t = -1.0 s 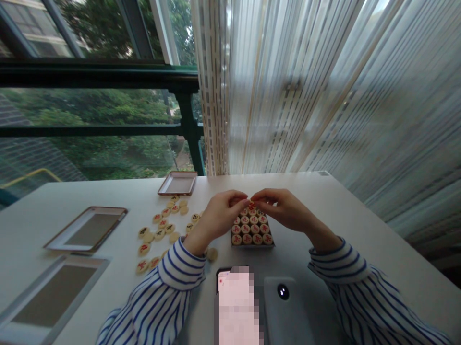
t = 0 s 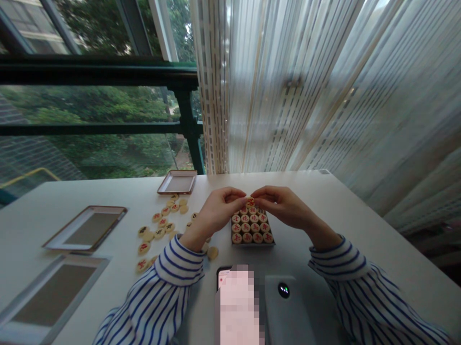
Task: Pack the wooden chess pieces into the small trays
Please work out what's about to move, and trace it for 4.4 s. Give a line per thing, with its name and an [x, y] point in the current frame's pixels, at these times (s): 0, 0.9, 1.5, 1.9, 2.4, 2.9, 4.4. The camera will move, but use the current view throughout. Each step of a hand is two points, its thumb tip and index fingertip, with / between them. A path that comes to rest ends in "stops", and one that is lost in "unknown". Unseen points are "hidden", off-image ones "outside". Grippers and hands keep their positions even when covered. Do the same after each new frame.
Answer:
round wooden chess piece with red character: [251, 202] [250, 201] [250, 201] [251, 201] [258, 197] [261, 204] [262, 208]
left hand: [250, 199]/[248, 197] [250, 198]/[249, 195] [250, 198]/[249, 196] [250, 199]/[249, 198] [236, 200]/[238, 197] [234, 206]/[235, 199] [231, 207]/[233, 201]
right hand: [255, 201]/[250, 200] [252, 207]/[247, 198] [253, 208]/[248, 197] [252, 208]/[247, 199] [260, 201]/[256, 195] [262, 206]/[261, 204] [263, 210]/[261, 207]

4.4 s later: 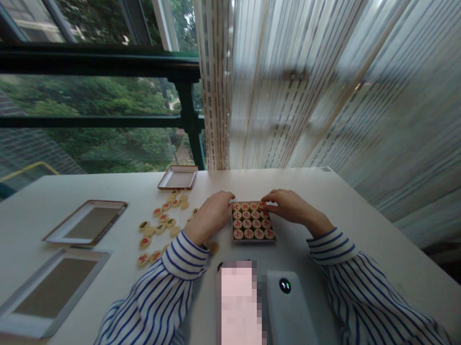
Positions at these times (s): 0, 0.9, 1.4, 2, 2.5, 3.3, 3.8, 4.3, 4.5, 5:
left hand: [232, 203]/[235, 198] [232, 203]/[235, 198] [233, 203]/[235, 198] [232, 203]/[234, 199] [231, 204]/[234, 198] [232, 204]/[234, 198] [223, 214]/[226, 204] [234, 240]/[233, 226] [235, 243]/[235, 228] [235, 243]/[237, 227]
right hand: [264, 207]/[262, 204] [265, 206]/[261, 204] [265, 206]/[262, 205] [265, 207]/[262, 205] [261, 205]/[257, 203] [261, 206]/[255, 203] [280, 210]/[274, 202] [277, 227]/[266, 222] stops

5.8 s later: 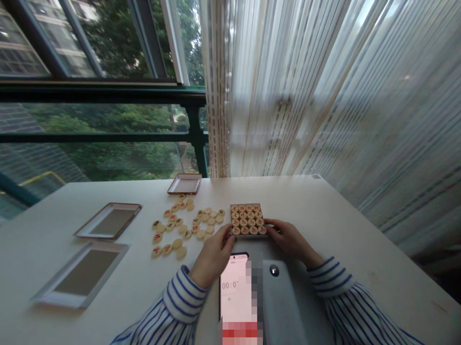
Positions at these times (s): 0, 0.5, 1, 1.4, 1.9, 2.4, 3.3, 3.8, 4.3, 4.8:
small square box lid with printed calligraphy: [185, 184] [185, 184] [185, 184] [185, 184] [185, 184] [185, 184] [185, 184] [185, 184] [182, 179] [187, 175]
left hand: [234, 237]/[235, 225] [219, 227]/[222, 221] [214, 225]/[216, 221] [201, 224]/[204, 218] [173, 210]/[176, 206] [154, 187]/[157, 187] [170, 188]/[171, 194] [170, 187]/[171, 194] [166, 184]/[166, 191] [169, 185]/[174, 185]
right hand: [267, 227]/[259, 221] [274, 220]/[267, 217] [275, 221]/[269, 218] [275, 223]/[271, 220] [275, 211]/[273, 209] [219, 182]/[215, 184] [197, 186]/[203, 190] [196, 190]/[199, 187] [194, 183]/[198, 183] [204, 178]/[204, 186]

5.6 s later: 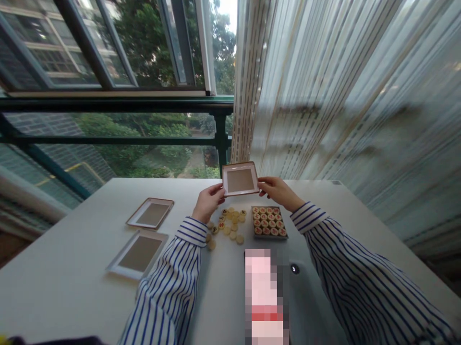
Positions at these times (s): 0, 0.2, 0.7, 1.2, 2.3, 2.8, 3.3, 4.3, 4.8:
small square box lid with printed calligraphy: [240, 179] [247, 182] [261, 190] [266, 199] [258, 209] [258, 212] [258, 213] [255, 205] [261, 203]
left hand: [227, 190]/[225, 185] [233, 194]/[231, 187] [246, 204]/[242, 195] [249, 211]/[246, 202] [235, 211]/[240, 207] [238, 212]/[235, 206] [240, 213]/[235, 209] [237, 212]/[230, 207] [245, 216]/[236, 209]
right hand: [258, 184]/[255, 182] [266, 190]/[262, 185] [282, 203]/[277, 196] [285, 214]/[279, 206] [283, 226]/[279, 212] [283, 226]/[278, 214] [283, 227]/[276, 216] [278, 223]/[278, 210] [273, 228]/[277, 209]

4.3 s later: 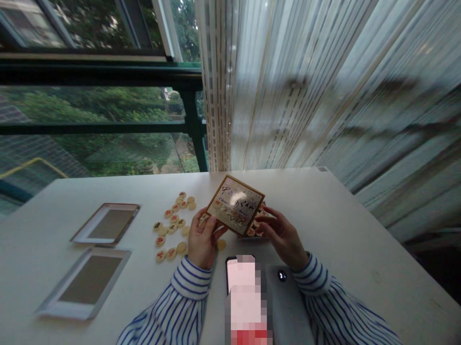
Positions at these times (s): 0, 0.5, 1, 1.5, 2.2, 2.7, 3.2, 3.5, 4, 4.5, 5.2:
small square box lid with printed calligraphy: [236, 205] [243, 203] [247, 202] [247, 202] [252, 208] [252, 212] [254, 214] [254, 215] stops
left hand: [214, 217]/[207, 209] [224, 221]/[214, 212] [227, 222]/[219, 211] [231, 227]/[222, 210] [235, 234]/[234, 217] [237, 236]/[235, 220] [240, 236]/[239, 222] [240, 237]/[240, 223] [241, 236]/[242, 223] [242, 237]/[241, 225] [242, 239]/[242, 228]
right hand: [263, 225]/[263, 209] [258, 231]/[262, 208] [265, 226]/[267, 204] [268, 224]/[269, 204] [273, 234]/[272, 212] [274, 235]/[269, 216] [274, 235]/[269, 217] [275, 234]/[268, 217] [274, 234]/[268, 218] [274, 235]/[267, 220] [274, 237]/[267, 224]

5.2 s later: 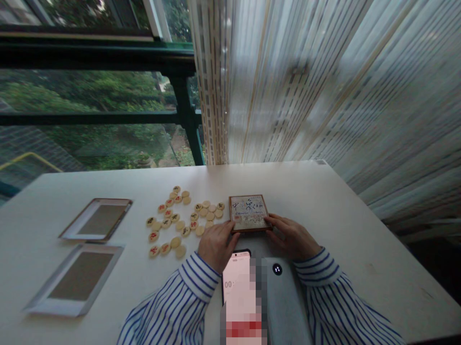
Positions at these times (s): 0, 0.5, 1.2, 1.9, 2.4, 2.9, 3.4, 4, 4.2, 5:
left hand: [237, 234]/[237, 222] [238, 233]/[238, 220] [238, 232]/[240, 222] [248, 221]/[242, 207] [253, 217]/[244, 200] [250, 215]/[241, 200] [234, 215]/[239, 212] [234, 211]/[237, 207] [235, 209]/[235, 205] [238, 211]/[234, 204]
right hand: [270, 231]/[263, 218] [269, 230]/[264, 220] [268, 228]/[262, 219] [265, 229]/[260, 218] [264, 215]/[259, 204] [263, 208]/[260, 198] [263, 214]/[259, 209] [264, 213]/[260, 210] [264, 214]/[260, 209] [266, 211]/[262, 206]

